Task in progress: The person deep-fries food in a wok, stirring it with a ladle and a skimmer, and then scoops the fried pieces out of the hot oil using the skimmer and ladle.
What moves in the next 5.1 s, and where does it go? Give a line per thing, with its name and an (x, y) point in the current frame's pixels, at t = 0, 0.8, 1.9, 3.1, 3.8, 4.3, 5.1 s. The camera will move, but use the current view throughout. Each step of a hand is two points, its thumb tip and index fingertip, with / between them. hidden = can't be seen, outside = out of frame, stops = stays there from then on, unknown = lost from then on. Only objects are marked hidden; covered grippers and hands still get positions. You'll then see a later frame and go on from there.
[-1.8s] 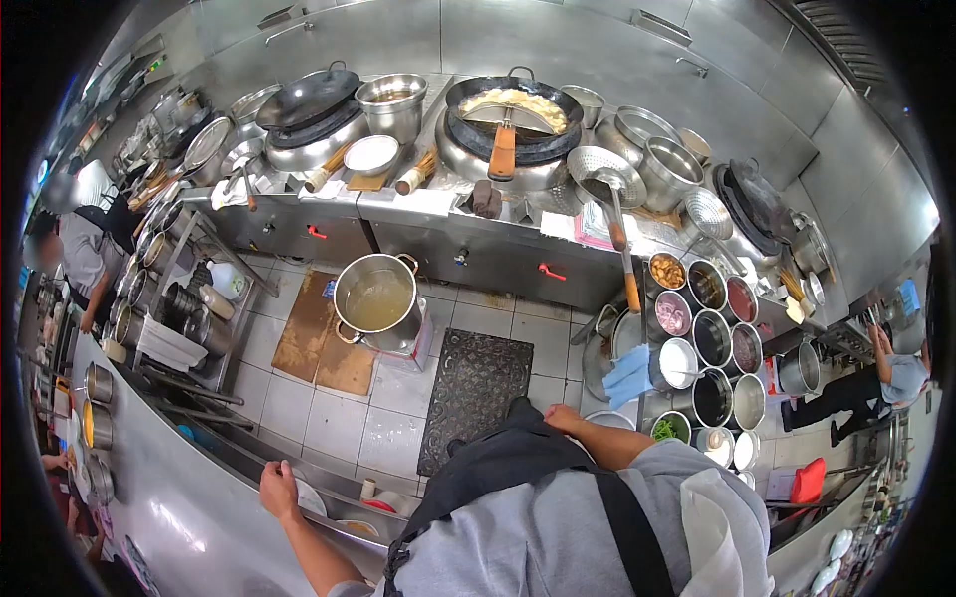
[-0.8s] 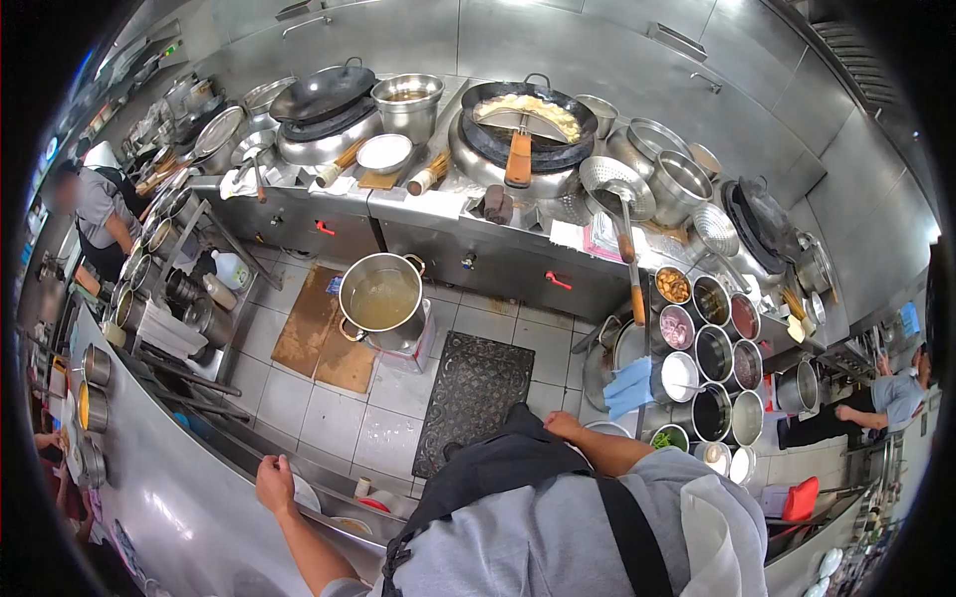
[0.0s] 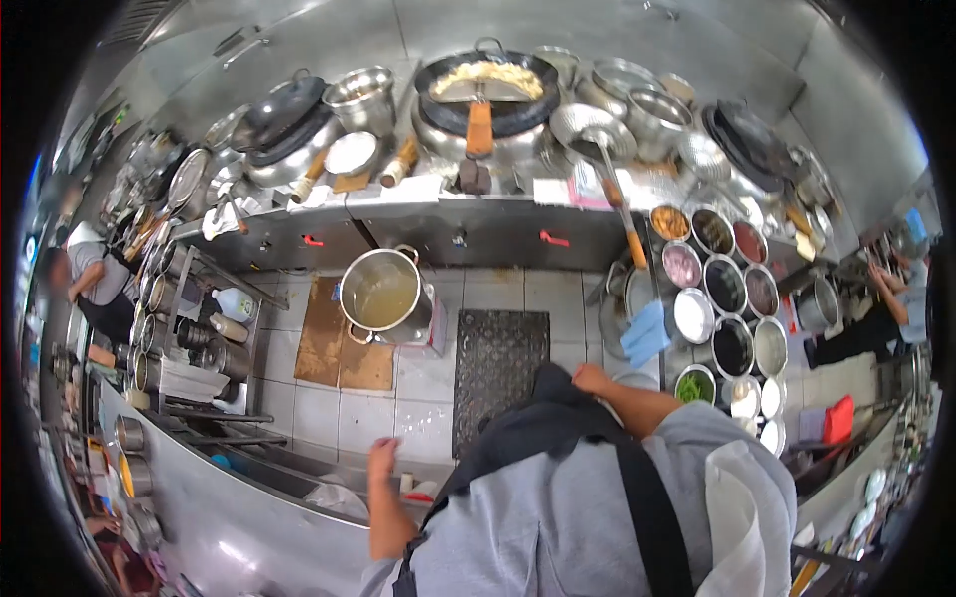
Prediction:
long steel ladle with wooden grip: (617, 188) (617, 188) (617, 188) (617, 188) (609, 161) (631, 29) (608, 23)
left hand: (397, 438)/(398, 441) (440, 399)/(434, 397) (474, 332)/(471, 336) (461, 351)/(459, 356) (437, 345)/(435, 350) (452, 304)/(455, 308) (474, 324)/(466, 334)
right hand: (571, 381)/(573, 384) (565, 253)/(567, 256) (565, 232)/(563, 236) (563, 238)/(563, 246) (646, 218)/(638, 220) (634, 62)/(637, 64) (614, 74)/(614, 71)

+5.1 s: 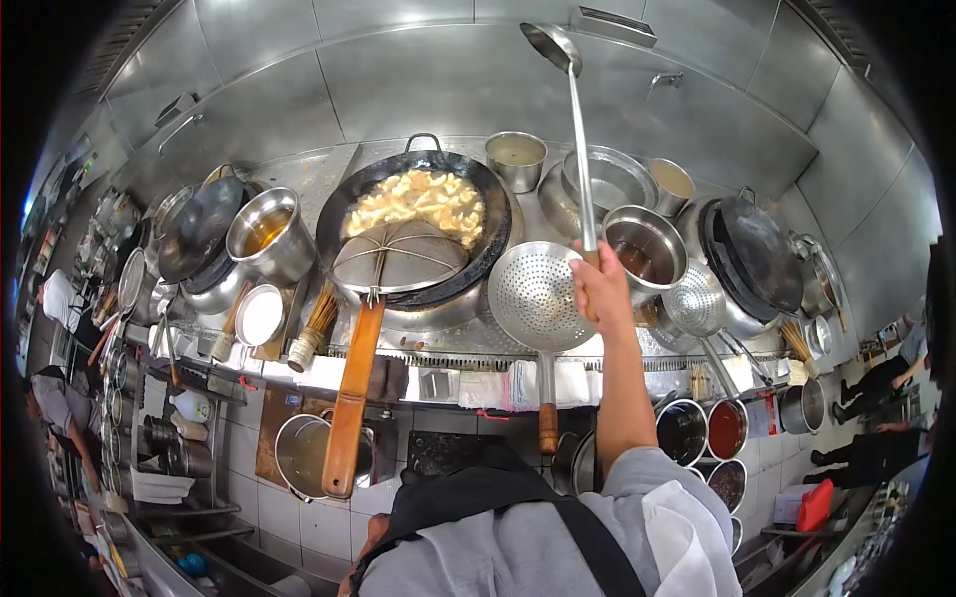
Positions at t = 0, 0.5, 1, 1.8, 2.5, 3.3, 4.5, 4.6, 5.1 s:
long steel ladle with wooden grip: (580, 142) (499, 226) (474, 267) (401, 232) (363, 224) (390, 232) (401, 229) (399, 221) (408, 211)
left hand: (401, 513)/(395, 516) (364, 495)/(363, 497) (348, 518)/(345, 523) (374, 548)/(374, 548) (358, 515)/(360, 516) (364, 525)/(366, 526) (371, 528)/(371, 522) (371, 533)/(371, 529) (365, 521)/(365, 525)
right hand: (574, 262)/(576, 246) (508, 346)/(518, 324) (471, 380)/(486, 356) (405, 268)/(415, 274) (388, 299)/(395, 280) (429, 305)/(431, 268) (449, 279)/(432, 254) (449, 274)/(433, 249) (463, 286)/(445, 249)

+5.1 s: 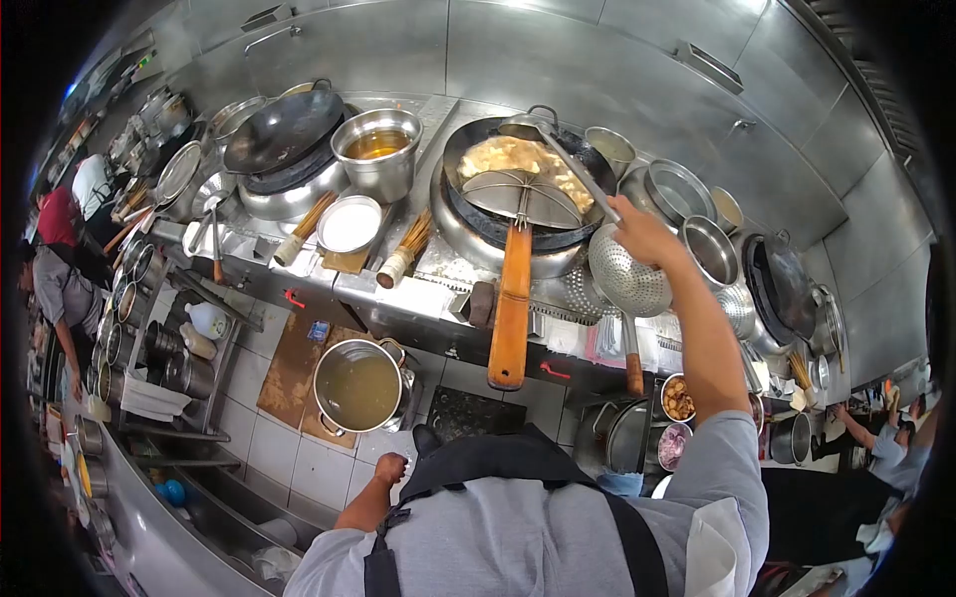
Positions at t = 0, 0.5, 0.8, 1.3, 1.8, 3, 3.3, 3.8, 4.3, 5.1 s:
long steel ladle with wooden grip: (569, 161) (565, 159) (548, 170) (598, 183) (612, 216) (555, 168) (608, 218) (594, 212) (557, 176) (580, 188)
left hand: (411, 460)/(409, 464) (402, 456)/(403, 464) (410, 462)/(404, 471) (408, 471)/(404, 471) (408, 465)/(407, 467) (409, 460)/(409, 461) (417, 468)/(412, 468) (410, 428)/(411, 433) (426, 473)/(426, 470) (418, 459)/(419, 459)
right hand: (620, 230)/(612, 198) (626, 220)/(614, 188) (602, 224)/(595, 197) (622, 253)/(619, 224) (630, 304)/(635, 274) (578, 214)/(580, 194) (632, 306)/(638, 276) (615, 285)/(623, 263) (593, 234)/(596, 204) (603, 251)/(610, 225)

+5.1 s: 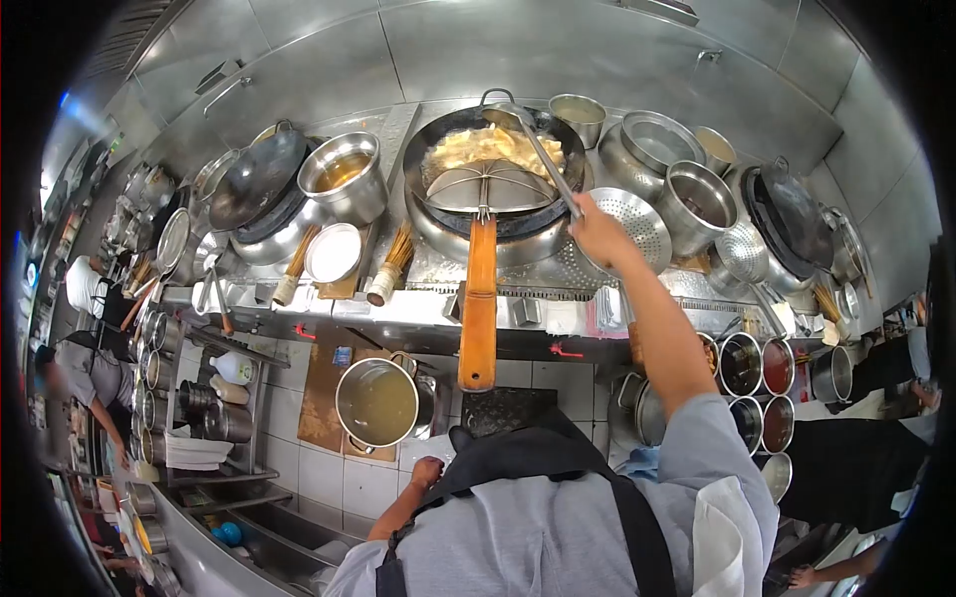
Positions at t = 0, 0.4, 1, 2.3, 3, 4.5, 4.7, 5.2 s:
long steel ladle with wooden grip: (547, 163) (573, 185) (591, 187) (644, 307) stops
left hand: (443, 463)/(445, 463) (437, 458)/(439, 461) (446, 438)/(445, 441) (384, 534)/(385, 537) (303, 578)/(301, 582) stops
right hand: (573, 223)/(574, 194) (597, 289)/(603, 254) (614, 283)/(626, 247) (566, 462)/(569, 456) (521, 509)/(524, 502) (560, 527)/(562, 525) stops

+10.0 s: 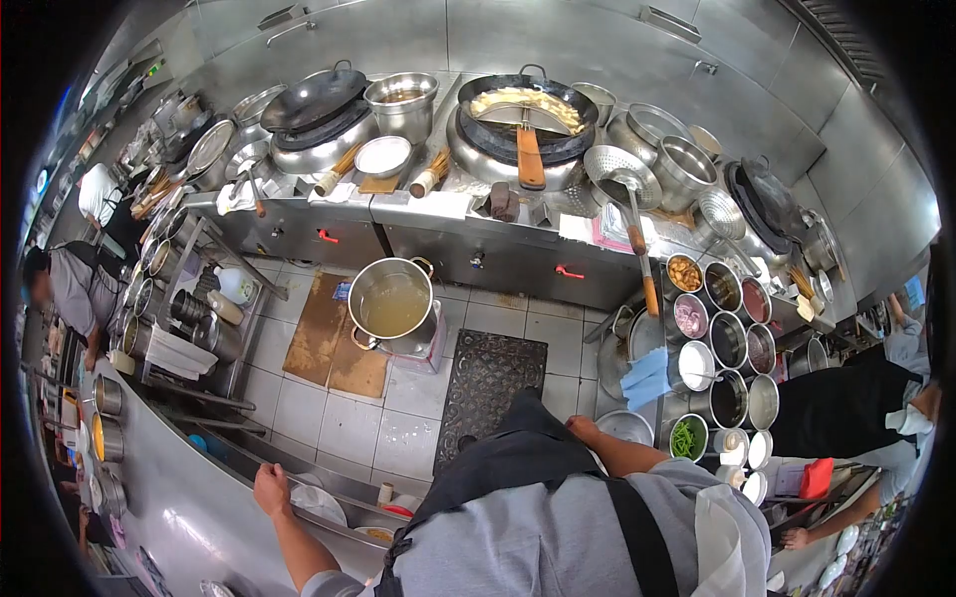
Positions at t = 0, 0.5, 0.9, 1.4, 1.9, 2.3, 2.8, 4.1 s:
long steel ladle with wooden grip: (639, 236) (639, 236) (639, 236) (639, 236) (639, 236) (639, 236) (639, 236) (650, 160)
wire mesh skimmer with wide wooden handle: (527, 131) (527, 131) (527, 131) (527, 131) (527, 131) (527, 131) (526, 125) (504, 115)
left hand: (276, 465)/(272, 471) (276, 466)/(272, 471) (279, 467)/(274, 471) (457, 453)/(456, 453) (416, 451)/(413, 456) (479, 328)/(482, 335) (521, 165)/(511, 136) (470, 133)/(468, 121)
right hand: (562, 432)/(562, 432) (562, 429)/(560, 430) (563, 431)/(562, 431) (564, 441)/(570, 439) (579, 438)/(583, 440) (570, 389)/(575, 390) (614, 305)/(612, 311) (670, 248)/(669, 245)

